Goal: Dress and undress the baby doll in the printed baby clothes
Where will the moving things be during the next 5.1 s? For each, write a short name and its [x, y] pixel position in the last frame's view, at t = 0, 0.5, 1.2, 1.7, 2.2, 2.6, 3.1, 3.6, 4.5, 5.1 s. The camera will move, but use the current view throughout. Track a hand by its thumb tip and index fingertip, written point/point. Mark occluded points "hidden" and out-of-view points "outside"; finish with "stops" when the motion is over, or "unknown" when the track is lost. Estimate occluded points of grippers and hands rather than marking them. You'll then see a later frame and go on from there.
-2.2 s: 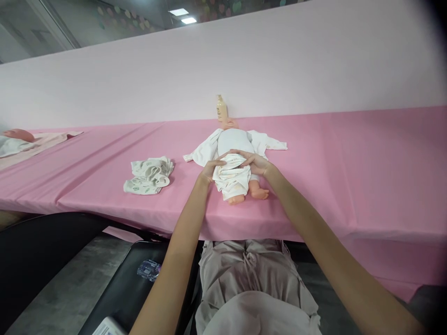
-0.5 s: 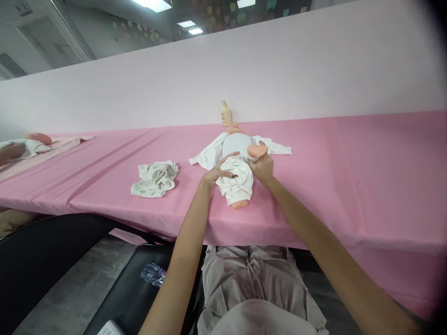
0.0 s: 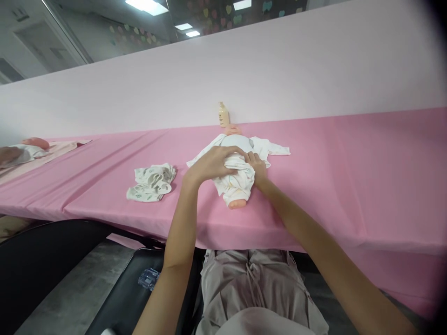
printed baby pants: [235, 180] [234, 179] [245, 182] [229, 178] [241, 188] [242, 183] [242, 183] [246, 175] [251, 186] [247, 181]
left hand: [237, 173]/[247, 159] [235, 163]/[238, 151] [241, 174]/[251, 167] [259, 171]/[261, 171] [247, 169]/[252, 166] [247, 161]/[248, 157] [251, 166]/[248, 166] [275, 195]/[278, 191] [244, 175]/[249, 169] [239, 171]/[226, 176]

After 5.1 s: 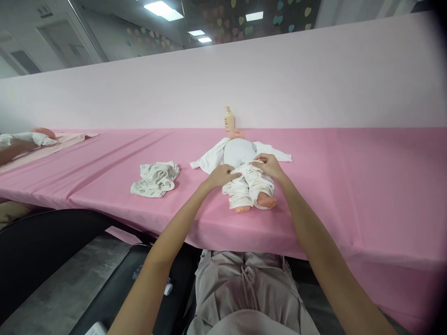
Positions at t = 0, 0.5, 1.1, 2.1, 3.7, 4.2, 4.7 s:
printed baby pants: [249, 183] [248, 183] [247, 177] [245, 174] hidden hidden [247, 180]
left hand: [241, 174]/[228, 177] [227, 170]/[226, 174] [228, 160]/[223, 164] [228, 154]/[227, 155] unknown
right hand: [252, 165]/[253, 163] [260, 164]/[265, 166] [254, 152]/[257, 155] [255, 150]/[257, 154] unknown

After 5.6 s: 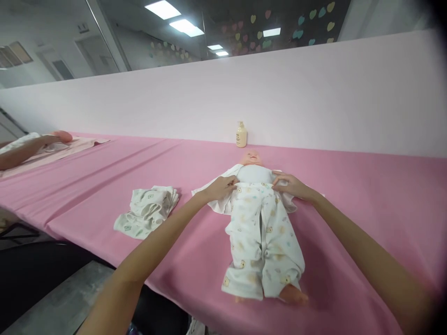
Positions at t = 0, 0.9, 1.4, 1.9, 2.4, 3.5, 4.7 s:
printed baby pants: [261, 234] [263, 221] [257, 222] [257, 222] [257, 220] [257, 232] [257, 232]
printed baby shirt: [227, 197] [227, 197] [227, 197] [227, 197] [227, 197] [228, 185] [259, 172]
left hand: [237, 186]/[233, 188] [242, 176]/[238, 180] [233, 178]/[233, 180] [230, 186]/[229, 185] [227, 186]/[230, 185] [232, 175]/[235, 177] [265, 191]/[265, 177]
right hand: [272, 188]/[273, 188] [272, 178]/[271, 181] [276, 185]/[273, 187] [278, 187]/[274, 189] [274, 186]/[278, 189] [275, 180]/[277, 182] [289, 166]/[288, 162]

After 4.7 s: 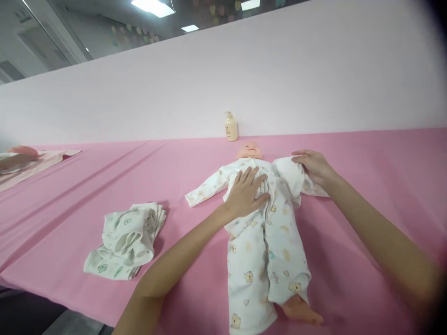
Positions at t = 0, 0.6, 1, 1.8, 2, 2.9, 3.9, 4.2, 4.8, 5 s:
printed baby shirt: [260, 177] [260, 183] [260, 183] [259, 190] [259, 186] [263, 187] [260, 185] stops
left hand: [269, 194]/[266, 176] [267, 194]/[267, 180] [265, 193]/[267, 183] [259, 181]/[261, 181] [250, 162]/[252, 159] [253, 158]/[255, 151] [251, 156]/[254, 152] [256, 156]/[255, 153] [251, 158]/[245, 144] [250, 161]/[247, 145]
right hand: [292, 159]/[290, 153] [244, 162]/[244, 158] [275, 188]/[289, 180] [253, 162]/[254, 161] [261, 163]/[254, 159] [265, 156]/[261, 148] [259, 157]/[259, 149] stops

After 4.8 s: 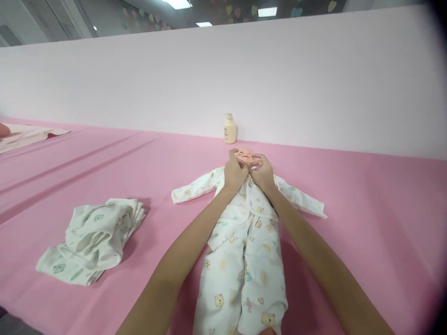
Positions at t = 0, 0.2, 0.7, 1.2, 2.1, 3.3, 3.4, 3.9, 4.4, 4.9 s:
left hand: [243, 166]/[239, 151] [242, 169]/[241, 152] [241, 168]/[242, 150] [243, 166]/[241, 151] [243, 165]/[242, 152] [241, 179]/[248, 179] [243, 179]/[247, 178] [243, 177]/[246, 178] [243, 177]/[246, 170] [239, 179]/[247, 170]
right hand: [247, 166]/[251, 157] [248, 167]/[251, 157] [249, 167]/[254, 154] [248, 166]/[249, 156] [247, 166]/[246, 166] [256, 172]/[248, 165] [254, 172]/[248, 164] [251, 175]/[246, 167] [251, 175]/[241, 167] [251, 179]/[241, 168]

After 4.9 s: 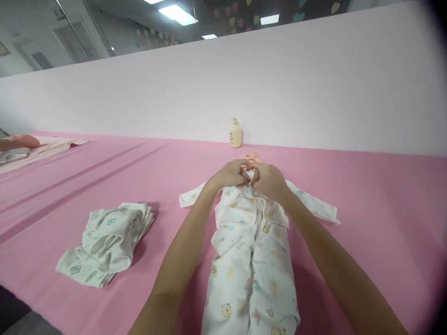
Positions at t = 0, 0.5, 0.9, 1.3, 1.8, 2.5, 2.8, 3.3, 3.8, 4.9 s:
printed baby shirt: [252, 202] [252, 201] [253, 202] [252, 203] [251, 212] stops
left hand: [245, 183]/[253, 173] [247, 185]/[256, 171] [251, 184]/[257, 170] [249, 186]/[253, 177] [252, 201]/[262, 199] [253, 202]/[254, 194] [252, 204]/[255, 191] [254, 204]/[255, 192] [255, 205]/[255, 194] [257, 195]/[257, 179]
right hand: [257, 182]/[246, 172] [257, 180]/[252, 172] [255, 182]/[251, 172] [255, 178]/[257, 177] [257, 204]/[266, 203] [260, 199]/[262, 204] [261, 201]/[259, 205] [263, 206]/[259, 205] [261, 202]/[261, 202] [261, 197]/[260, 198]

